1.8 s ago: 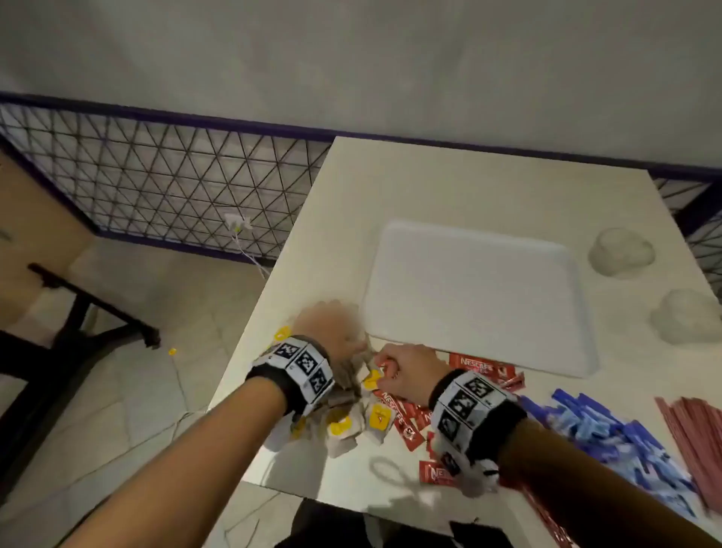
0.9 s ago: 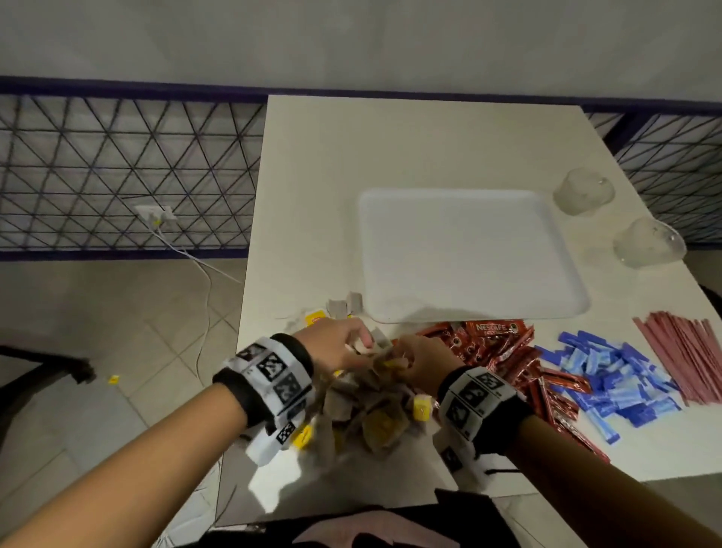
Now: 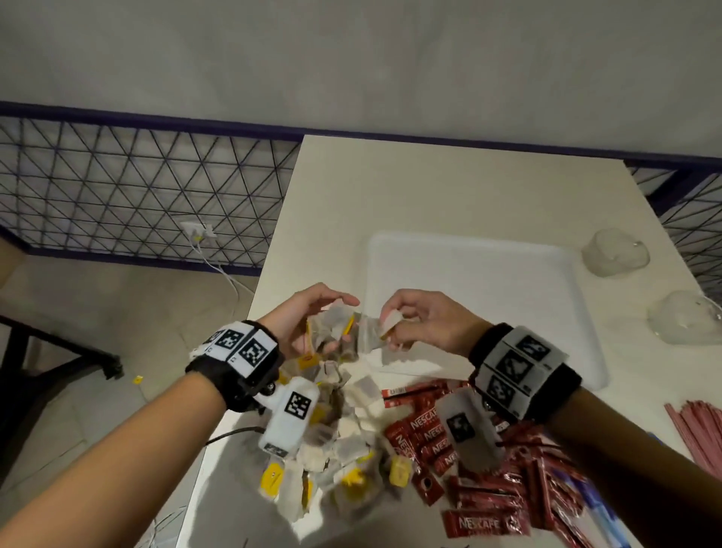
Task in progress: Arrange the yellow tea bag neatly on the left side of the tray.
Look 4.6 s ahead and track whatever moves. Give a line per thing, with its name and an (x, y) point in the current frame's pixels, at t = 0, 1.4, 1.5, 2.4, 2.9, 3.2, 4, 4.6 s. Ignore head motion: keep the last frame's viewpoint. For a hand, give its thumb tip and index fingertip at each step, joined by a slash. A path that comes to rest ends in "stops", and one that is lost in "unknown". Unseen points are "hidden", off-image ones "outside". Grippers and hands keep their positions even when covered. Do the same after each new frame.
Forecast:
tea bag with yellow tag: (369, 334) (384, 236) (384, 235) (380, 230) stops
tea bag with yellow tag: (344, 329) (345, 252) (343, 250) (365, 238) (373, 240) (381, 242) (388, 235) (384, 244)
tea bag with yellow tag: (319, 331) (327, 264) (325, 262) (336, 259) (326, 265) (330, 271) (342, 251) (355, 245)
left hand: (341, 294)/(358, 305) (353, 243)/(359, 243) (351, 240)/(358, 240) (363, 225)/(367, 231) (366, 216)/(370, 246) (374, 237)/(378, 247) (364, 224)/(364, 232) (375, 235)/(367, 233)
right hand: (390, 338)/(382, 326) (386, 235)/(389, 237) (386, 231)/(391, 232) (366, 243)/(370, 241) (378, 229)/(392, 227) (365, 249)/(374, 237) (389, 234)/(393, 236) (385, 243)/(392, 246)

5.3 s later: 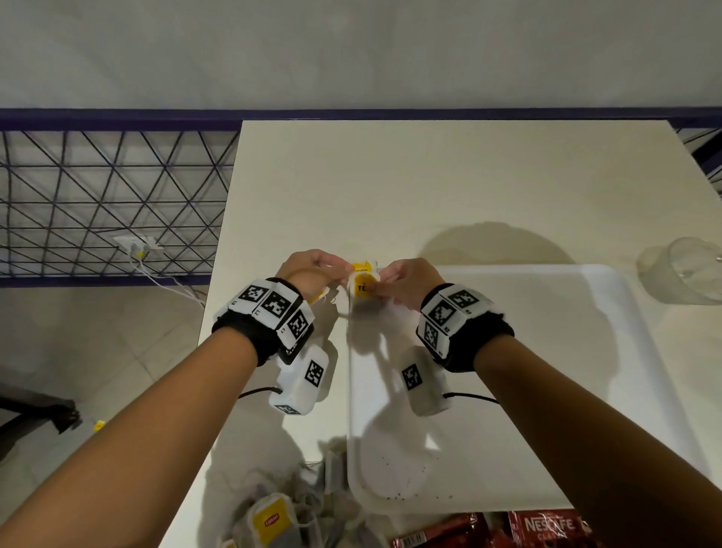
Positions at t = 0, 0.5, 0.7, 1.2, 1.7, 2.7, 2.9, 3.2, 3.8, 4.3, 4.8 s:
tea bag with yellow tag: (322, 296) (326, 319) (346, 311) (363, 331) (365, 315) (365, 287) stops
tea bag with yellow tag: hidden hidden hidden hidden hidden hidden hidden (333, 525) (357, 533) (378, 404) (365, 333)
tea bag with yellow tag: hidden hidden hidden hidden hidden (276, 515) (276, 515) (281, 506) (270, 482) (328, 396) (329, 336)
left hand: (352, 269)/(346, 269) (332, 249)/(355, 285) (341, 265)/(359, 290) (363, 347)/(349, 351) (357, 321)/(352, 321) (318, 407)/(306, 395) (281, 493)/(256, 463) (290, 535)/(257, 493) (284, 472)/(275, 468) (375, 398)/(359, 412) (354, 337)/(354, 342)
right hand: (360, 285)/(375, 284) (323, 315)/(347, 339) (342, 324)/(352, 328) (354, 329)/(358, 320) (371, 315)/(379, 319) (362, 444)/(360, 422) outside/(317, 517) outside (356, 516)/(356, 522) (377, 385)/(392, 395) (362, 323)/(376, 328)

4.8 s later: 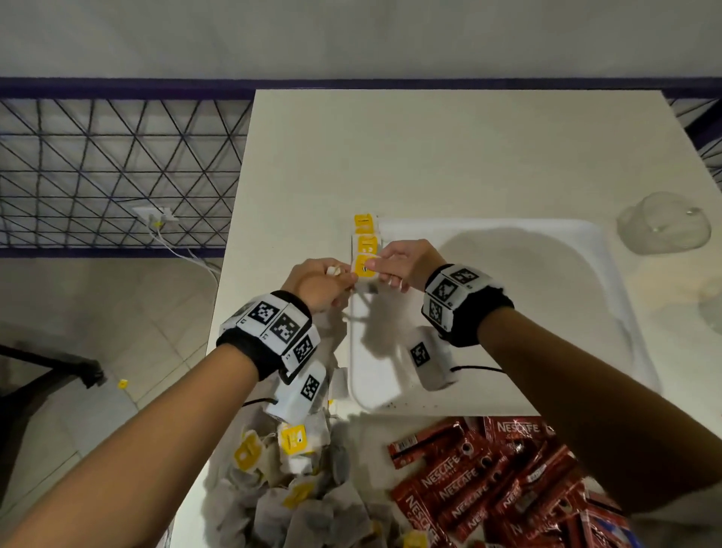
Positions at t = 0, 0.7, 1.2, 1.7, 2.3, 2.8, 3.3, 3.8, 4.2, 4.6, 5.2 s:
tea bag with yellow tag: (334, 271) (338, 267) (347, 286) (368, 290) (366, 275) (367, 284) (360, 294) (372, 289) (371, 293) (364, 284) (366, 277)
tea bag with yellow tag: hidden hidden hidden (343, 287) (315, 273) (340, 264) (333, 273) (334, 264) (341, 274) (333, 270) (335, 273)
left hand: (355, 272)/(356, 276) (363, 295)/(362, 277) (373, 302)/(381, 302) (356, 289)/(363, 304) (337, 286)/(331, 289) (373, 271)/(355, 261) (360, 279)/(346, 290) (361, 275)/(360, 276) (364, 283)/(355, 287) (356, 266)/(350, 275) (357, 278)/(347, 283)
right hand: (363, 263)/(374, 266) (359, 250)/(376, 250) (349, 284)/(361, 281) (367, 283)/(372, 270) (360, 267)/(366, 261) (360, 271)/(370, 275) (383, 292)/(389, 297) (382, 290)/(369, 293) (392, 283)/(379, 279) (361, 277)/(366, 276) (360, 265)/(366, 249)

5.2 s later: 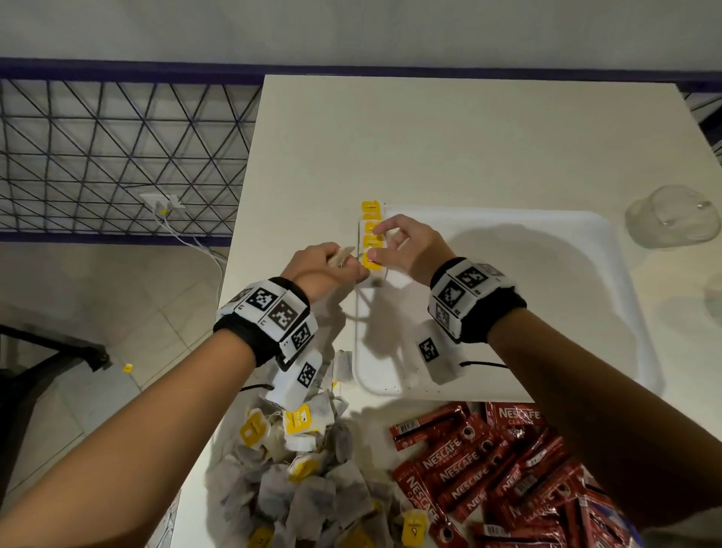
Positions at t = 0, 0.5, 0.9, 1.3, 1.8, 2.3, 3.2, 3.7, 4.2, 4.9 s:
tea bag with yellow tag: (342, 258) (373, 263) (373, 275) (371, 287) (369, 274) stops
tea bag with yellow tag: hidden hidden hidden hidden hidden hidden (320, 431) (344, 415) (339, 354) (376, 311)
tea bag with yellow tag: hidden hidden hidden hidden hidden hidden (267, 425) (260, 438) (313, 359) (306, 312)
left hand: (363, 263)/(354, 267) (374, 276)/(370, 260) (380, 283)/(381, 273) (366, 292)/(364, 304) (388, 286)/(357, 287) (340, 306)/(326, 309) (287, 426)/(259, 441) (273, 443)/(249, 439) (340, 322)/(378, 355) (341, 326)/(339, 320)
right hand: (367, 250)/(373, 235) (376, 261)/(389, 266) (370, 260)/(376, 269) (376, 285)/(383, 290) (375, 270)/(382, 272) (359, 322)/(376, 320) (313, 432)/(315, 408) (338, 414)/(333, 393) (332, 346)/(326, 328) (373, 300)/(378, 306)

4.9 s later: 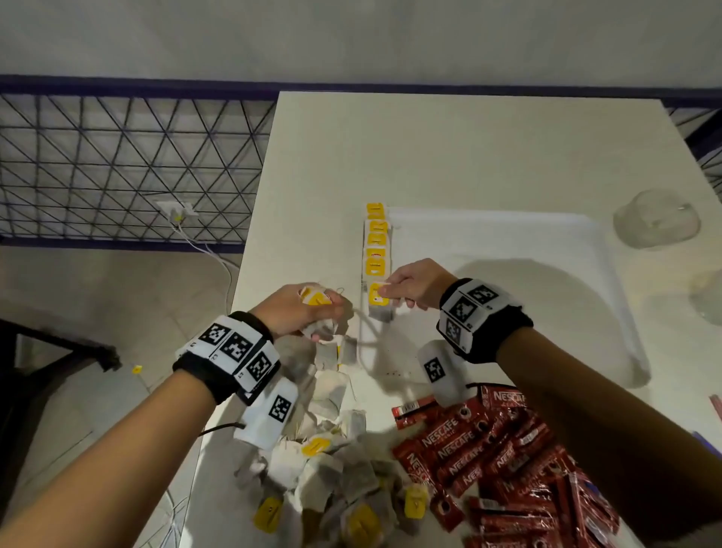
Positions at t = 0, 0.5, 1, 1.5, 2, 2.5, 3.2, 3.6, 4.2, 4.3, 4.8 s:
tea bag with yellow tag: (379, 299) (375, 293) (374, 300) (375, 285) (376, 281) (376, 279) stops
tea bag with yellow tag: (316, 298) (332, 279) (344, 316) (343, 305) (349, 297) (357, 305) (368, 295) (382, 306) (376, 290) (376, 289) hidden
tea bag with yellow tag: (324, 328) (339, 304) (339, 328) (338, 331) (341, 315) (343, 317) (349, 322) (343, 314) (353, 298) (355, 297) (368, 295)
left hand: (348, 313)/(346, 307) (360, 277)/(359, 294) (373, 299)/(366, 316) (365, 317)/(353, 324) (376, 272)/(371, 295) (363, 267)/(385, 300) (362, 281)/(370, 298) (375, 317)/(358, 328) (382, 308)/(358, 302) (387, 308)/(361, 300) (373, 324)/(384, 310)
right hand: (376, 290)/(382, 296) (375, 287)/(382, 293) (373, 288)/(379, 287) (374, 279)/(383, 279) (377, 262)/(398, 269) (352, 299)/(361, 290) (359, 302)/(370, 297) (376, 307)/(382, 304) (371, 293)/(381, 286) (372, 294)/(389, 285) (358, 300)/(368, 287)

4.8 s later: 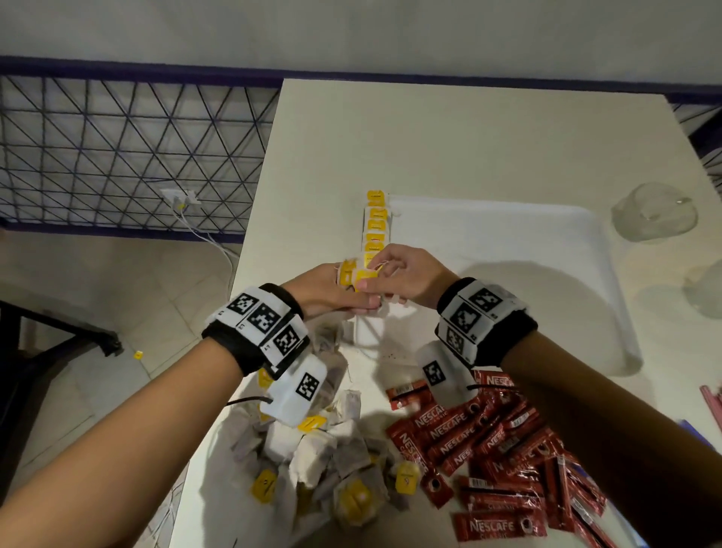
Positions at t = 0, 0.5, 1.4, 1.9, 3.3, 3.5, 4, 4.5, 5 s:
tea bag with yellow tag: (365, 278) (366, 292) (365, 302) (372, 298) (371, 289) stops
tea bag with yellow tag: (346, 272) (331, 285) (331, 282) (338, 278) (353, 289) (353, 287) (359, 289) (370, 307) (372, 311)
left hand: (370, 306)/(381, 292) (363, 294)/(341, 298) (358, 301)/(356, 296) (366, 301)/(359, 301) (380, 307)/(356, 298) (377, 306)/(355, 301) (386, 314)/(380, 314) (369, 311)/(352, 323) (366, 318)/(354, 315)
right hand: (355, 282)/(365, 270) (368, 277)/(375, 285) (380, 267)/(375, 269) (381, 289)/(373, 279) (375, 281)/(383, 280) (374, 277)/(387, 277) (365, 288)/(364, 281) (374, 295)/(376, 305) (372, 306)/(378, 302)

